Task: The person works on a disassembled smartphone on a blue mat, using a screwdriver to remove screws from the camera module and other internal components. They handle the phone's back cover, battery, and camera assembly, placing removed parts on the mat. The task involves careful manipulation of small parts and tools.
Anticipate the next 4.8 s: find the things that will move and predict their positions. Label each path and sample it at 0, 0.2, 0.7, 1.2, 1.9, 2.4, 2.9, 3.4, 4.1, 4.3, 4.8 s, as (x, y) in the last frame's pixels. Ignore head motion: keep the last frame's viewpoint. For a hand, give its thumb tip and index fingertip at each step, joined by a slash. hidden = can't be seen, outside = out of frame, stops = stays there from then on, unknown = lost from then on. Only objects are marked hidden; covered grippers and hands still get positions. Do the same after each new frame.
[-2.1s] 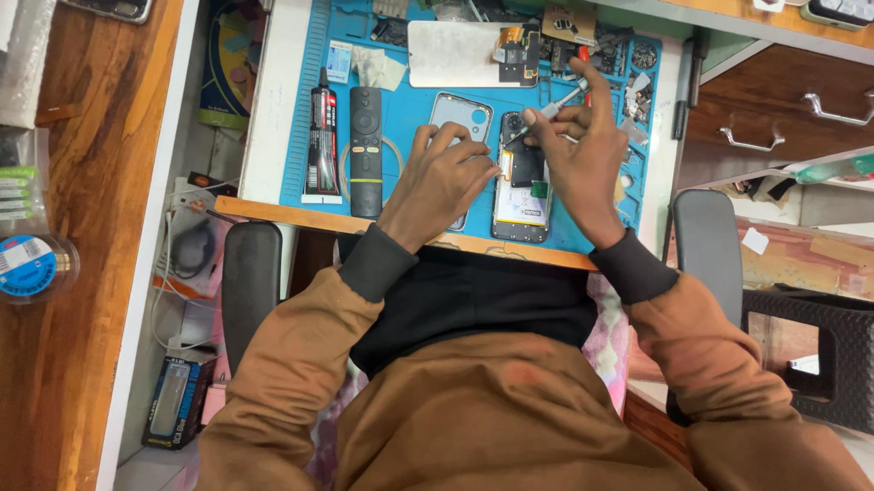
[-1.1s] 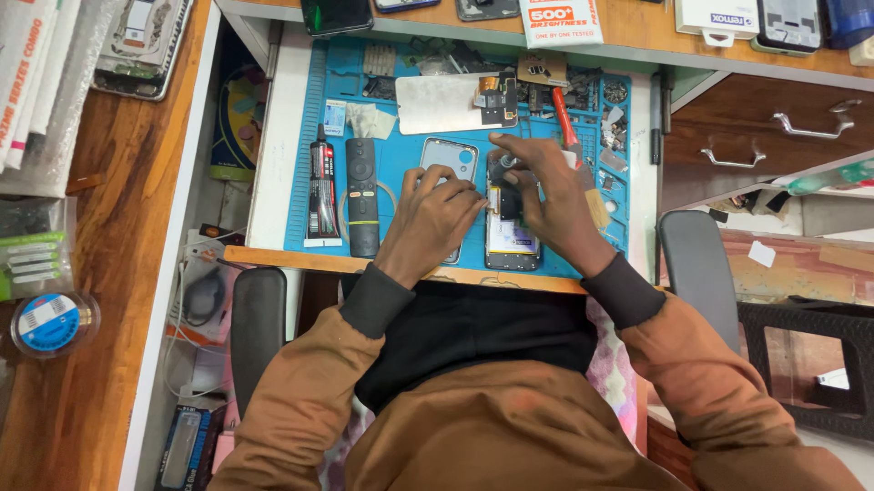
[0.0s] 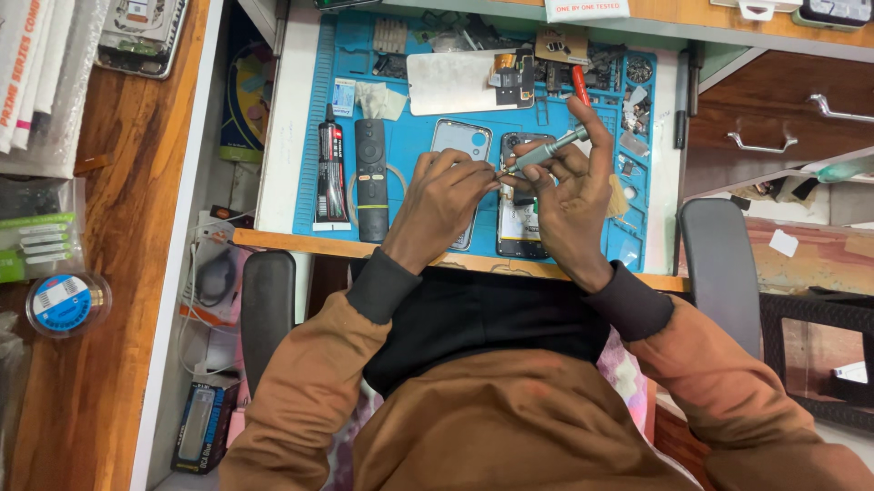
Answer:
silver precision screwdriver: (542, 153) (541, 153) (541, 156) (545, 146) (538, 120) (518, 121) (518, 120) (505, 128) (479, 179) (472, 185) (455, 189)
left hand: (496, 190)/(493, 176) (494, 190)/(492, 175) (494, 190)/(493, 175) (497, 195)/(487, 144) (484, 178)/(483, 140) (453, 156)/(455, 129) (414, 139)/(415, 122) (421, 145)/(422, 135) stops
right hand: (527, 163)/(575, 103) (525, 165)/(573, 105) (527, 167)/(575, 108) (536, 158)/(583, 104) (537, 129)/(559, 67) (508, 139)/(512, 86) (503, 133)/(508, 84) (505, 138)/(487, 101) (465, 198)/(468, 137) (462, 203)/(463, 146) (446, 208)/(443, 151)

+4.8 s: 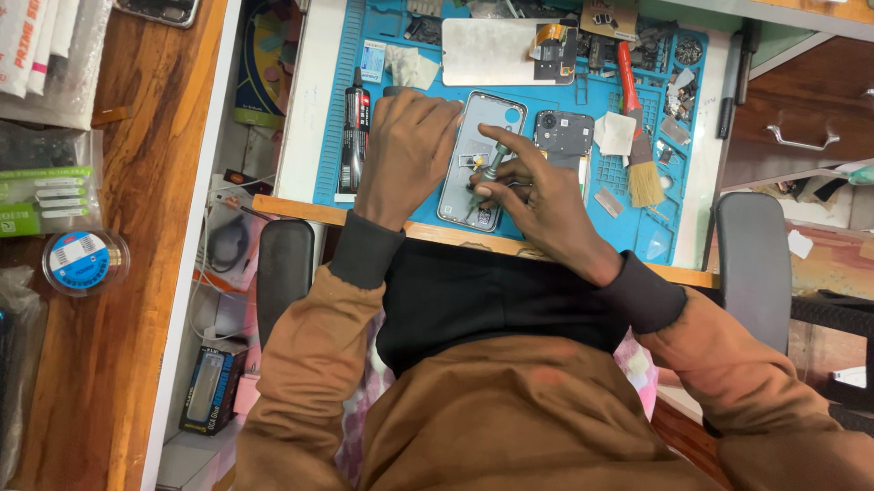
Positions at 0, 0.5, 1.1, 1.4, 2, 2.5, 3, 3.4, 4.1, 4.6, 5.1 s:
silver precision screwdriver: (490, 169) (490, 165) (535, 137) (539, 134) (550, 132) (553, 129) (557, 129) (579, 118) (591, 86) stops
left hand: (455, 122)/(456, 107) (459, 126)/(462, 110) (472, 159)/(465, 151) (473, 157)/(470, 150) (498, 171)/(492, 148) (514, 172)/(502, 150) (505, 163)/(500, 153) (499, 159)/(496, 154) (495, 168)/(504, 167) (503, 168)/(507, 165) (505, 170)/(505, 166)
right hand: (479, 188)/(481, 127) (484, 179)/(497, 116) (538, 133)/(567, 80) (542, 130)/(573, 77) (554, 131)/(591, 77) (556, 136)/(598, 75) (560, 132)/(603, 74) (585, 115)/(622, 65) (591, 76)/(618, 47) stops

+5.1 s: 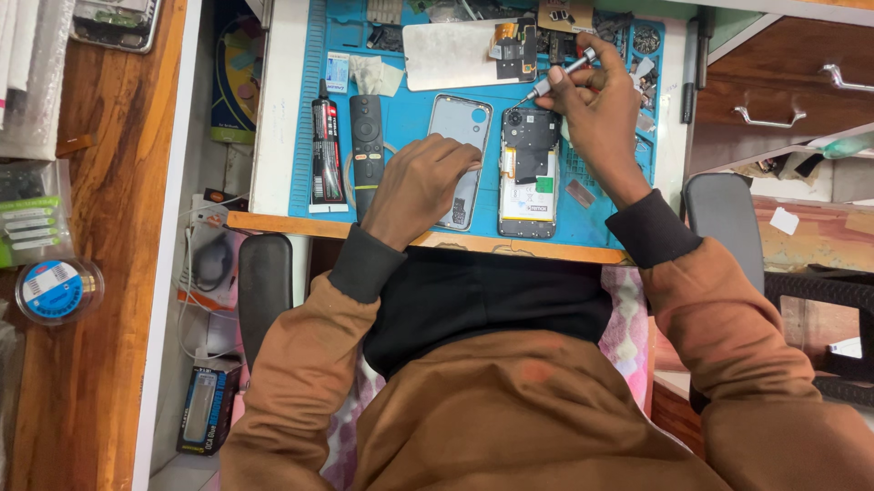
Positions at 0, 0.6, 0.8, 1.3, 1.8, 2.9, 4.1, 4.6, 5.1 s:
silver precision screwdriver: (554, 80) (556, 80) (556, 77) (530, 84) (526, 83) (536, 81) (517, 122) (578, 81) (575, 85)
right hand: (555, 73)/(580, 36) (558, 71)/(583, 31) (558, 72)/(585, 23) (539, 89)/(534, 33) (525, 99)/(525, 47) (529, 89)/(543, 27) (511, 131)/(543, 61) (570, 83)/(619, 28) (565, 87)/(609, 31)

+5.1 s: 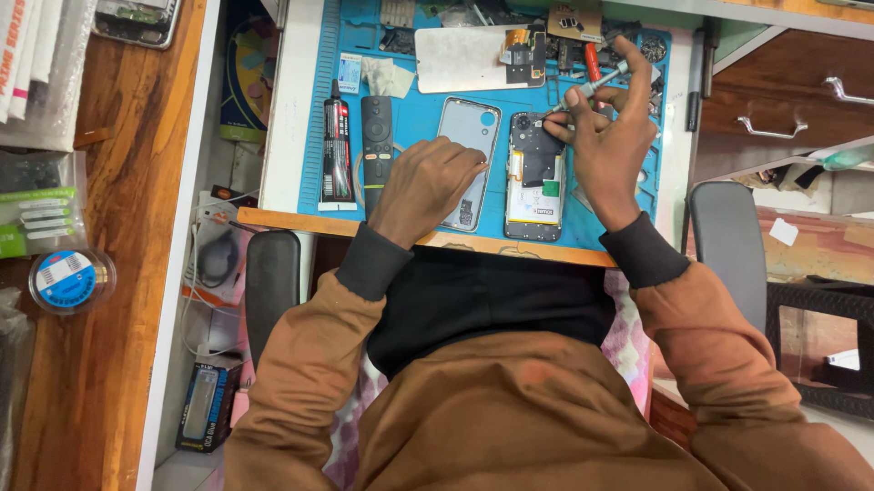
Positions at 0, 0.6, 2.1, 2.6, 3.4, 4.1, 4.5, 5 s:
silver precision screwdriver: (584, 91) (582, 92) (564, 98) (563, 97) (555, 95) (554, 105) (531, 122) (528, 124)
right hand: (574, 94)/(619, 40) (569, 96)/(616, 41) (558, 105)/(579, 51) (560, 107)/(576, 52) (560, 108)/(557, 56) (545, 117)/(585, 50) (525, 133)/(566, 61) (523, 136)/(561, 62)

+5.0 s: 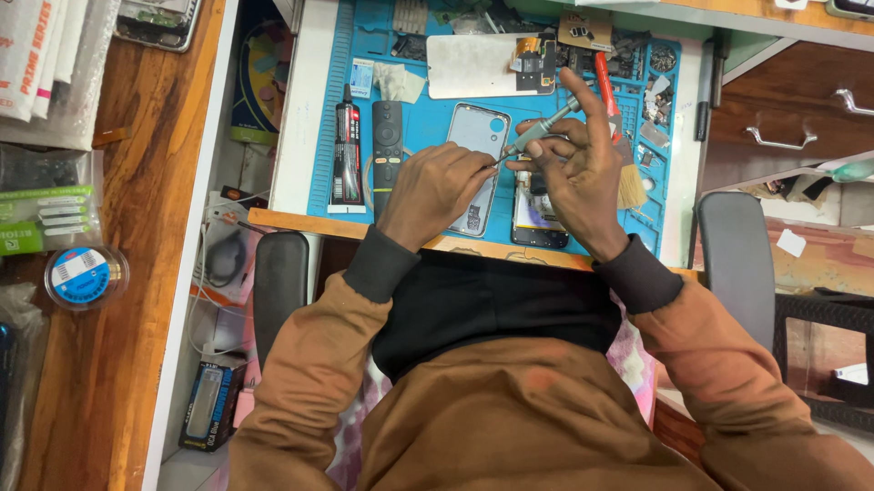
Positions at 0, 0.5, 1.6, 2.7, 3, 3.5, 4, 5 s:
silver precision screwdriver: (537, 131) (600, 110) (600, 105) (579, 105) (583, 107) (580, 116) (542, 137) (589, 112)
right hand: (531, 142)/(570, 71) (593, 112)/(645, 68) (589, 111)/(638, 61) (577, 115)/(587, 69) (571, 122)/(594, 62) (565, 121)/(622, 55) (526, 153)/(571, 81) (578, 123)/(621, 61)

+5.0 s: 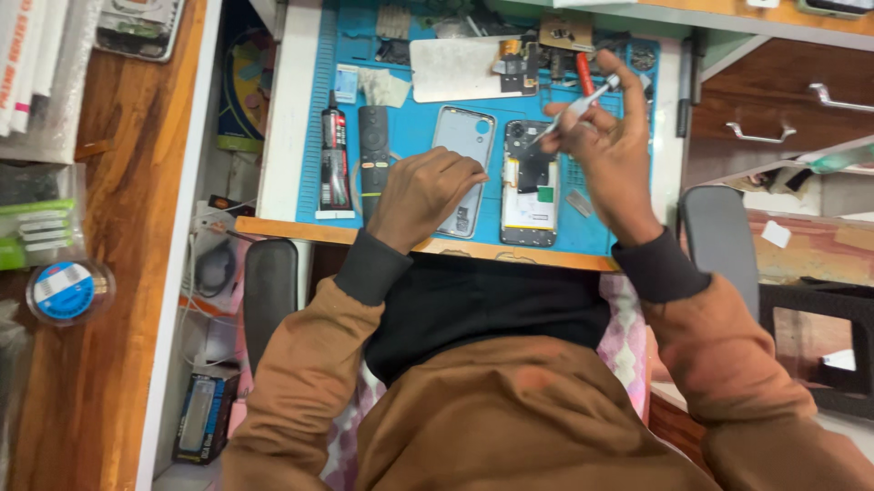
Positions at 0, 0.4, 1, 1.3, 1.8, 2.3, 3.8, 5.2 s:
silver precision screwdriver: (576, 110) (620, 94) (611, 95) (613, 93) (611, 94) (610, 94) (589, 105) (587, 129)
left hand: (486, 179)/(474, 175) (548, 171)/(553, 139) (541, 174)/(545, 138) (540, 174)/(543, 141) (538, 176)/(542, 144) (537, 177)/(541, 140) (543, 181)/(539, 154) (533, 153)/(530, 140)
right hand: (566, 121)/(606, 59) (615, 92)/(649, 55) (605, 92)/(646, 46) (606, 92)/(647, 45) (608, 93)/(650, 44) (613, 102)/(652, 45) (599, 110)/(584, 66) (572, 141)/(641, 84)

